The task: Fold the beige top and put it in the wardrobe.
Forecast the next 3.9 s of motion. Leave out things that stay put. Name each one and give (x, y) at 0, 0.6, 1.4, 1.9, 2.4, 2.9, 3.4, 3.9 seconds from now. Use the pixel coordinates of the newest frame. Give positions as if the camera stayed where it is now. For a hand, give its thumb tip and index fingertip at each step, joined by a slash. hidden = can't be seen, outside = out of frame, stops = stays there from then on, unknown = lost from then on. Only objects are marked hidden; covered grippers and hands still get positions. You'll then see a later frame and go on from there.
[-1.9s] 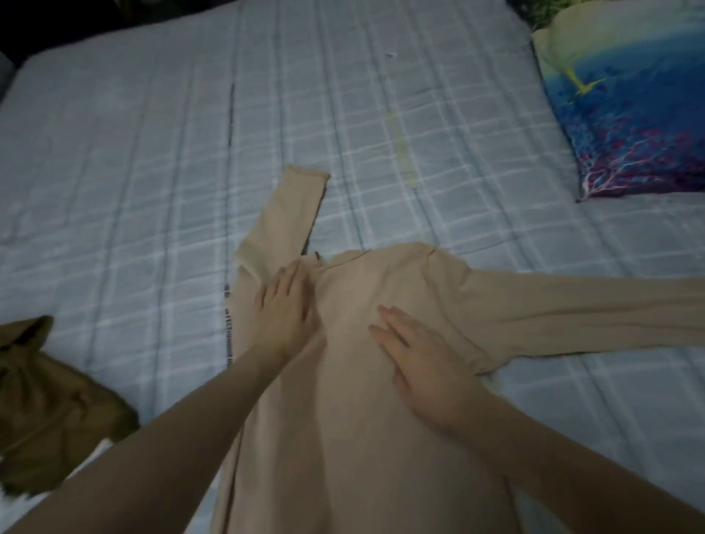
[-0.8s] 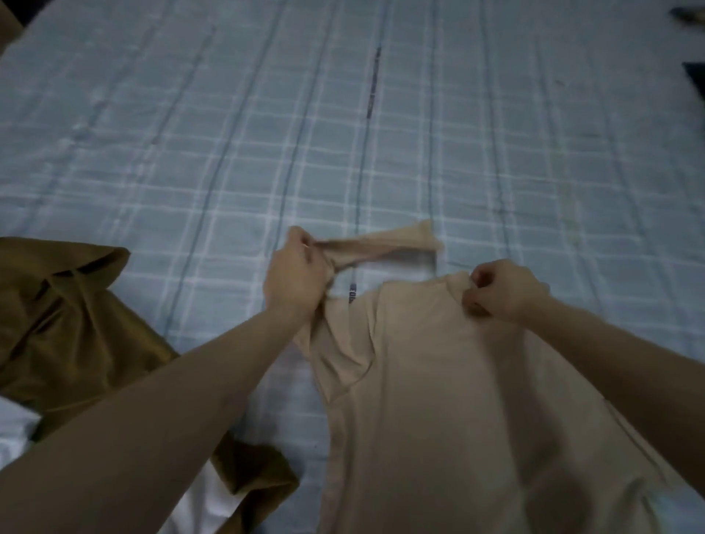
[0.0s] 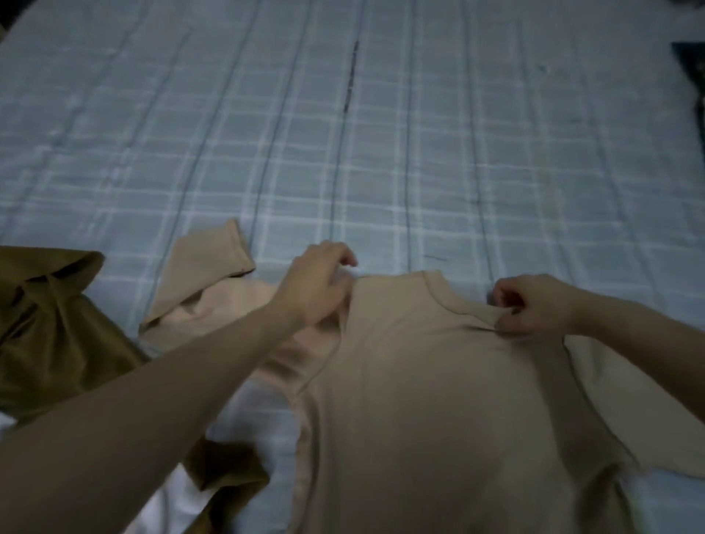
beige long-sleeve top: (446, 418) (468, 424) (449, 419) (439, 451) (501, 509) (477, 482) (468, 462) (475, 466)
left hand: (347, 274)/(352, 264) (399, 268)/(393, 267) (110, 287)/(128, 285) (214, 263)/(242, 260) (323, 328)/(331, 295) (377, 361)/(390, 313) (333, 305)/(325, 292) (411, 388)/(398, 340)
right hand: (500, 329)/(506, 316) (544, 300)/(547, 263) (305, 401)/(293, 368) (240, 255)/(211, 287) (593, 285)/(620, 256) (608, 402)/(605, 405) (607, 388)/(624, 401) (558, 407)/(553, 370)

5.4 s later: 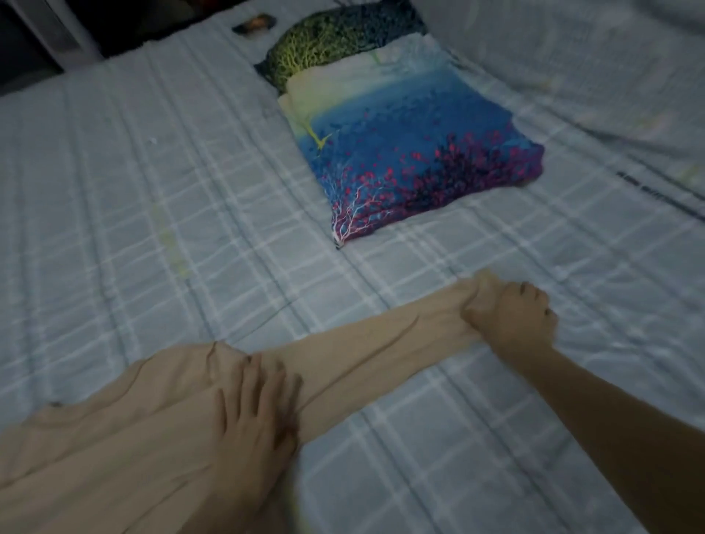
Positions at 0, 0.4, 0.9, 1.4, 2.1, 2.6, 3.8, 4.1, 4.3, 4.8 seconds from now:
beige long-sleeve top: (154, 479) (130, 525) outside outside outside outside outside outside outside outside
left hand: (292, 440)/(290, 375) (327, 394)/(326, 381) (141, 449)/(157, 439) outside outside outside/(3, 532) outside outside outside outside
right hand: (477, 300)/(512, 295) (413, 330)/(418, 312) (273, 477)/(295, 380) (260, 455)/(250, 397) (169, 463)/(197, 407) (180, 449)/(206, 398) (170, 418)/(168, 379) (195, 419)/(196, 392) (205, 430)/(199, 409) outside

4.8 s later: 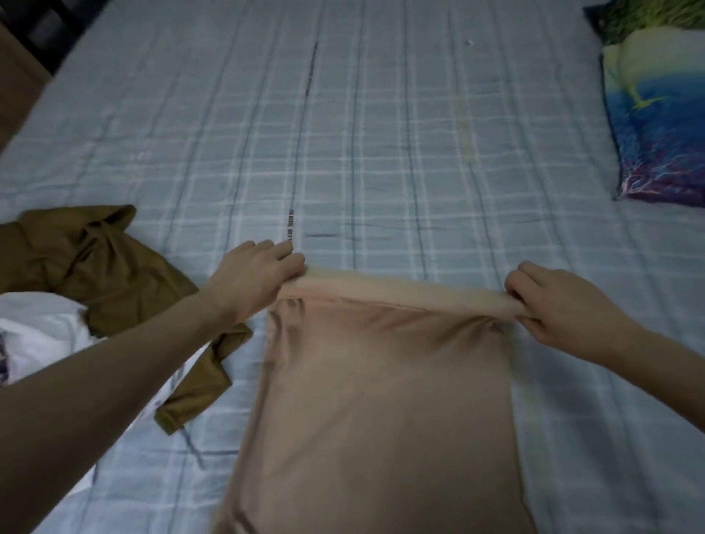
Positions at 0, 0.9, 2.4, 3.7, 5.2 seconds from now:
beige long-sleeve top: (386, 402) (381, 459) (384, 422) (385, 422) (411, 468)
left hand: (293, 270)/(288, 274) (300, 390)/(309, 370) (248, 470)/(268, 452) (310, 397)/(315, 360) (415, 403)/(400, 396)
right hand: (523, 317)/(520, 298) (453, 402)/(469, 368) (514, 509)/(481, 473) (448, 422)/(458, 384) (441, 398)/(415, 390)

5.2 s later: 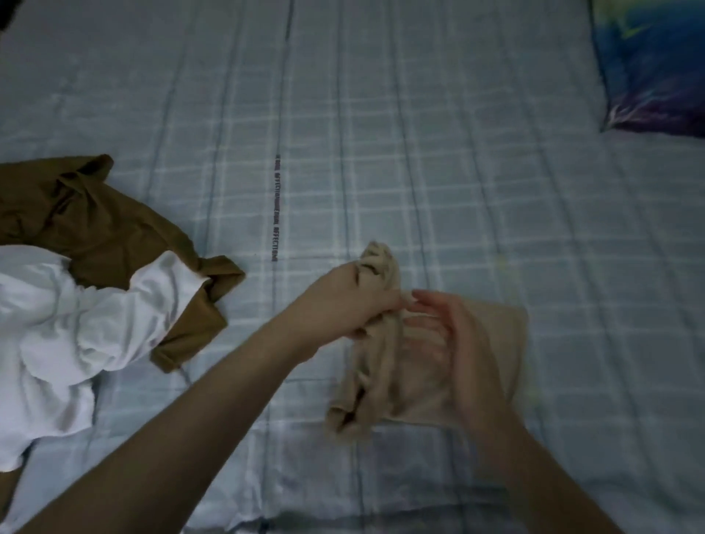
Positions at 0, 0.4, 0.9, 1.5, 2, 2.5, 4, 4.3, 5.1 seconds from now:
beige long-sleeve top: (413, 363) (464, 373) (463, 369) (461, 381) (468, 340) hidden hidden hidden hidden
left hand: (416, 296)/(400, 298) (449, 341)/(467, 326) (440, 344)/(444, 309) (425, 355)/(429, 319) (353, 373)/(372, 296) unknown
right hand: (441, 298)/(414, 297) (501, 340)/(513, 331) (492, 339)/(492, 309) (494, 364)/(493, 326) (579, 338)/(538, 257) unknown

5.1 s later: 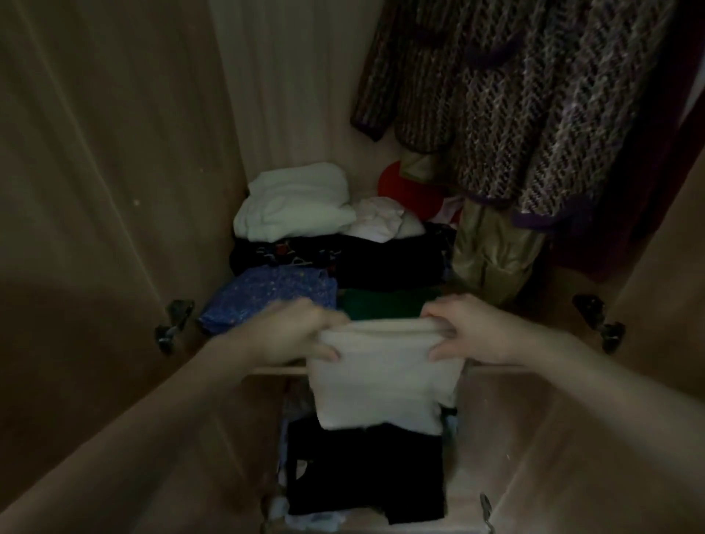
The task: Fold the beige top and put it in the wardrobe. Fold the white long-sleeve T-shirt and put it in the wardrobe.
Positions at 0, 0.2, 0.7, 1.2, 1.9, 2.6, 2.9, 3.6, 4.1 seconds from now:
beige long-sleeve top: (386, 372) (393, 242) (395, 299) (394, 306) (394, 306) (394, 306) (394, 306) hidden hidden
left hand: (342, 358)/(349, 337) (344, 245)/(352, 226) (370, 332)/(374, 317) (388, 301)/(386, 287) (390, 301)/(386, 289) (432, 403)/(427, 360) outside/(506, 465) unknown
right hand: (423, 358)/(425, 334) (433, 246)/(429, 221) (430, 335)/(418, 312) (400, 295)/(401, 281) (401, 297)/(405, 289) (466, 409)/(485, 377) outside/(597, 515) unknown

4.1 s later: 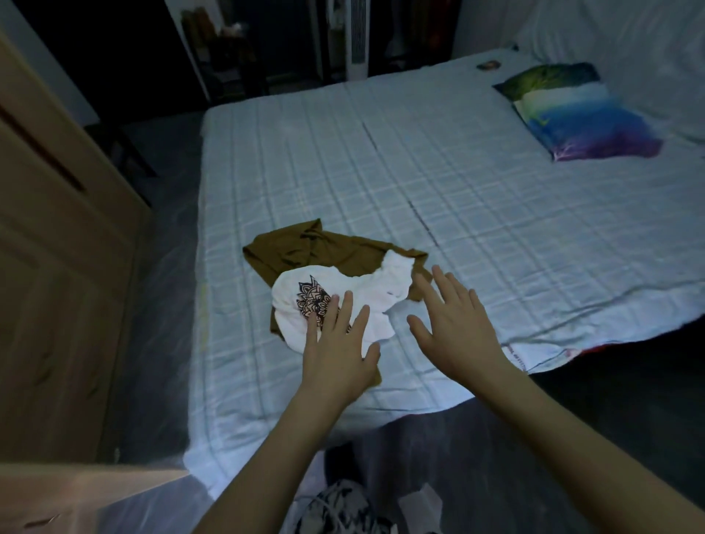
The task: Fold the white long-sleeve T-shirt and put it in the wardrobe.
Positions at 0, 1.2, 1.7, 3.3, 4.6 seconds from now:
white long-sleeve T-shirt with dark print: (331, 299) (339, 301) (342, 297) (469, 309) (546, 144)
left hand: (377, 341)/(366, 305) (330, 302)/(329, 294) (326, 312)/(331, 310) (490, 220)/(525, 211) (529, 56)/(532, 47)
right hand: (412, 314)/(420, 274) (348, 317)/(355, 304) (378, 278)/(374, 284) (472, 278)/(469, 287) (608, 109)/(616, 106)

